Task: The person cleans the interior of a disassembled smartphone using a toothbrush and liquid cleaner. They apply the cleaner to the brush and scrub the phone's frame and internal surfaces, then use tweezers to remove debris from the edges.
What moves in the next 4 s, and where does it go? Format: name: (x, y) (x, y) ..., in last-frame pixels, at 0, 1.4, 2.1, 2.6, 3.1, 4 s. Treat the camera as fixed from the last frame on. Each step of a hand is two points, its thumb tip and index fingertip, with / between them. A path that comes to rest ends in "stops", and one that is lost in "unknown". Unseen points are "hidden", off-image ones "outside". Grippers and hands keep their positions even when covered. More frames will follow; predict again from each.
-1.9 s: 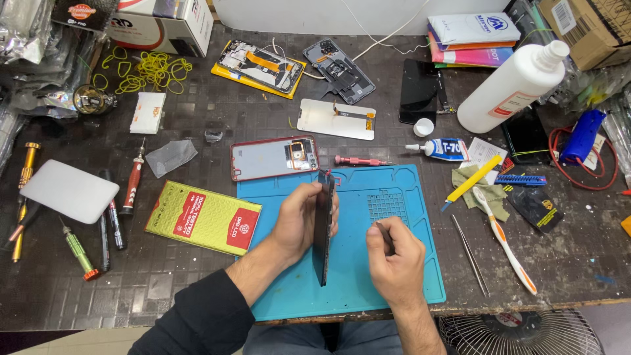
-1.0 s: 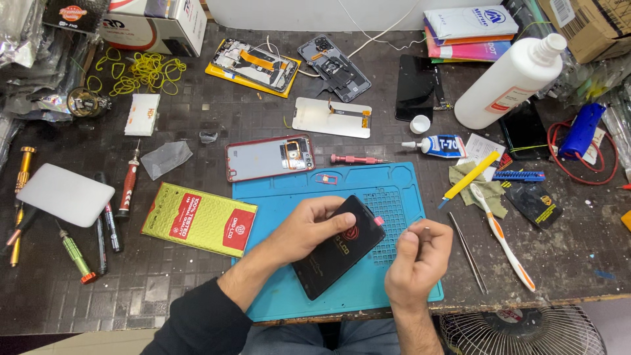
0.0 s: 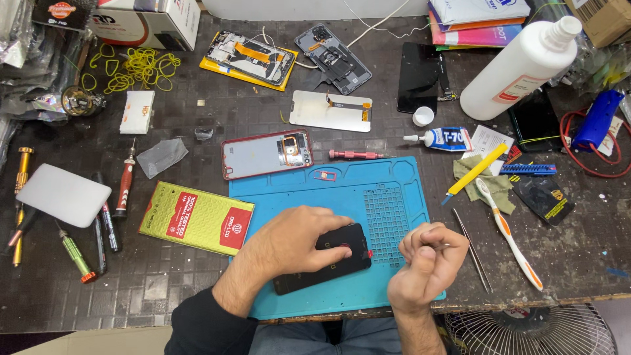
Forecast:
red phone back cover: (266, 155) (266, 155) (270, 145) (258, 142) (199, 130) (214, 147)
metal tweezers: hidden (408, 224) (434, 221) (442, 196) (434, 197) (445, 183)
left hand: (347, 257)/(350, 226) (357, 272)/(342, 229) (279, 168)/(239, 128) (275, 166)/(225, 141) (226, 147)/(222, 143) (236, 167)/(255, 135)
right hand: (425, 245)/(428, 234) (401, 230)/(414, 224) (432, 225)/(446, 224) (436, 218)/(447, 211) (410, 218)/(412, 197) (424, 218)/(430, 207)

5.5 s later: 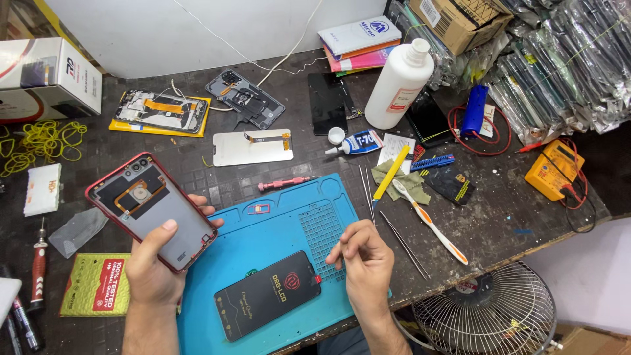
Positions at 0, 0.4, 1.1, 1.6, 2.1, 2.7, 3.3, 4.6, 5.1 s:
red phone back cover: (152, 212) (170, 213) (202, 225) (203, 228) (192, 226) (211, 229) (228, 229) (218, 234) (235, 244)
orange and white toothbrush: (429, 222) (429, 222) (450, 211) (244, 281) (259, 299) (257, 233) (267, 230) (285, 285) (286, 288)
left hand: (171, 223)/(192, 196) (132, 214)/(199, 186) (152, 218)/(226, 194) (139, 217)/(230, 203) (127, 219)/(218, 195) (155, 217)/(236, 196) (179, 210)/(255, 198) (167, 214)/(250, 210) (193, 221)/(265, 227)
right hand: (343, 241)/(348, 255) (364, 239)/(368, 245) (446, 226)/(453, 230) (260, 304)/(241, 274) (282, 319)/(260, 292) (281, 278)/(257, 235) (288, 278)/(268, 233) (314, 302)/(280, 280) (310, 298)/(286, 290)

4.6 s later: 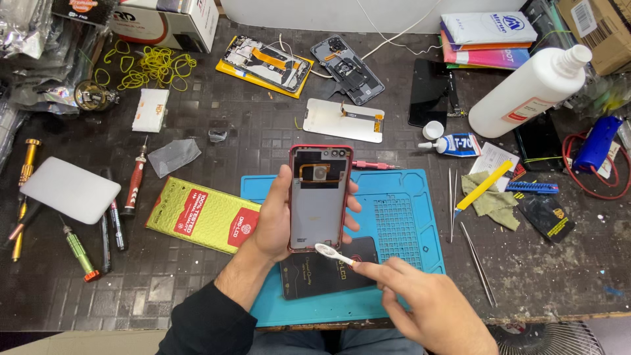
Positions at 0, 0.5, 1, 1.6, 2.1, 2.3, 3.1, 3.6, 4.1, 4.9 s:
red phone back cover: (319, 198) (329, 213) (325, 210) (328, 212) (304, 197) (300, 198) (263, 180) (249, 230) (226, 225) (284, 230)
orange and white toothbrush: (359, 266) (361, 269) (350, 267) (365, 265) (351, 253) (333, 257) (379, 236) (332, 278) (338, 285) (395, 288)
left hand: (282, 165)/(352, 184) (300, 179)/(358, 205) (292, 176)/(355, 201) (292, 177)/(357, 201) (263, 167)/(337, 182) (257, 167)/(333, 183) (209, 184)/(293, 155) (216, 305)/(263, 184) (143, 275)/(240, 186) (187, 260)/(301, 180)
right hand: (385, 293)/(358, 260) (384, 288)/(362, 271) (373, 282)/(354, 266) (386, 279)/(363, 265) (367, 269)/(347, 254) (354, 272)/(336, 258) (394, 251)/(376, 225) (340, 311)/(335, 263) (348, 314)/(351, 271) (389, 301)/(408, 276)

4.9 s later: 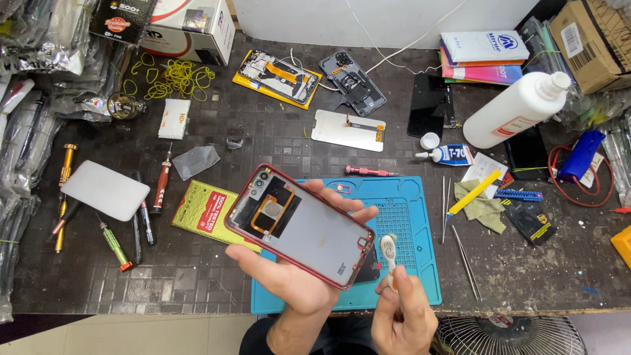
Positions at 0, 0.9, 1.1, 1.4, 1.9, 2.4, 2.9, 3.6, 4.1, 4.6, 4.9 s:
red phone back cover: (300, 227) (332, 248) (319, 248) (329, 247) (325, 251) (333, 257) (347, 293) (375, 321) (373, 278) (319, 259) (315, 256)
orange and white toothbrush: (392, 276) (380, 270) (376, 275) (376, 270) (384, 288) (404, 284) (453, 262) (439, 261) (444, 252) (404, 283) (413, 284)
left hand: (221, 251)/(314, 184) (290, 241)/(358, 217) (271, 241)/(339, 214) (287, 237)/(352, 214) (288, 241)/(344, 215) (294, 238)/(352, 218) (311, 230)/(395, 272) (348, 247)/(416, 307) (376, 294)/(361, 230) (310, 254)/(324, 217) (297, 243)/(325, 213)
right hand: (387, 286)/(404, 266) (398, 306)/(384, 266) (399, 312)/(382, 271) (395, 306)/(381, 265) (402, 323)/(387, 280) (409, 308)/(408, 270) (437, 281)/(439, 260) (428, 277)/(424, 276) (433, 267)/(422, 268) (397, 297)/(389, 287) (405, 294)/(416, 266)

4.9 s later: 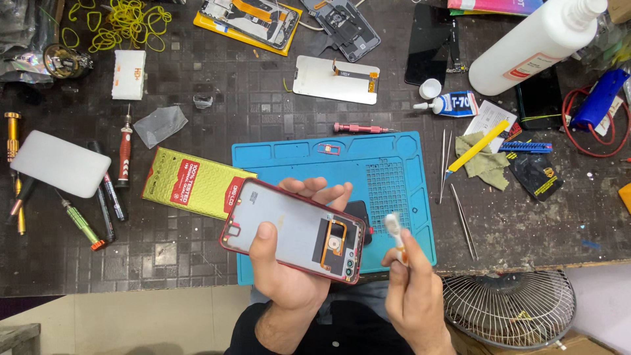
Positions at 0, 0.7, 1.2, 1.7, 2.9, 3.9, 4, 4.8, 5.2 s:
red phone back cover: (293, 231) (293, 218) (268, 173) (269, 183) stops
orange and white toothbrush: (402, 252) (373, 271) (413, 249) (401, 242) (315, 278) (333, 265) (296, 298) (338, 268) (330, 260)
left hand: (265, 226)/(300, 185) (226, 184)/(309, 172) (253, 164)/(261, 142) (255, 196)/(252, 171) (231, 241)/(245, 219) (200, 248)/(219, 225) (206, 249)/(218, 227) (328, 257)/(351, 259) (326, 240)/(343, 255)
right hand: (394, 261)/(406, 234) (392, 297)/(370, 253) (416, 270)/(407, 233) (405, 257)/(386, 249) (340, 305)/(313, 270) (349, 306)/(331, 265) (332, 323)/(306, 288) (369, 308)/(350, 263) (515, 136)/(470, 132)

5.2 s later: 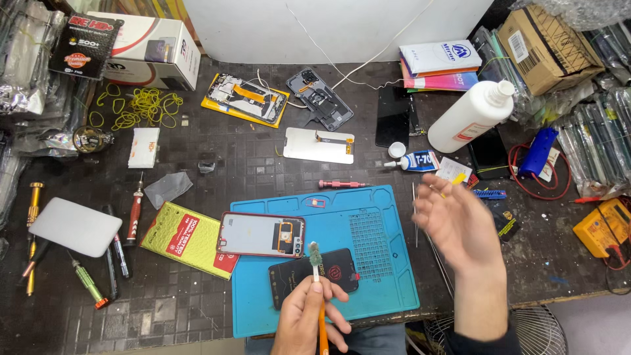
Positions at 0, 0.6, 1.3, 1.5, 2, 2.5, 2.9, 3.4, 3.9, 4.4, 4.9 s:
orange and white toothbrush: (320, 301) (323, 275) (451, 260) (454, 262) (352, 273) (317, 290) (338, 274) (350, 257) (351, 274) (355, 280) (351, 283)
white cleaner bottle: (470, 117) (470, 117) (470, 117) (470, 117) (470, 117) (466, 123) (409, 203) (398, 215) (441, 201) (431, 170) (424, 164)
left hand: (316, 281)/(333, 296) (326, 276)/(336, 253) (446, 270)/(445, 261) (443, 281)/(443, 254) (363, 263)/(372, 250) (325, 262)/(338, 254) (364, 258)/(341, 246) (397, 253)/(361, 231) (346, 243)/(356, 235) (360, 249)/(369, 237) (356, 249)/(365, 238)
right hand: (457, 181)/(425, 180) (345, 243)/(338, 210) (474, 233)/(448, 241) (474, 233)/(457, 250) (455, 150)/(498, 137) (438, 132)/(486, 105) (384, 216)/(398, 197) (443, 210)/(410, 197) (463, 203)/(440, 176) (409, 192)/(424, 164) (387, 191)/(414, 154)

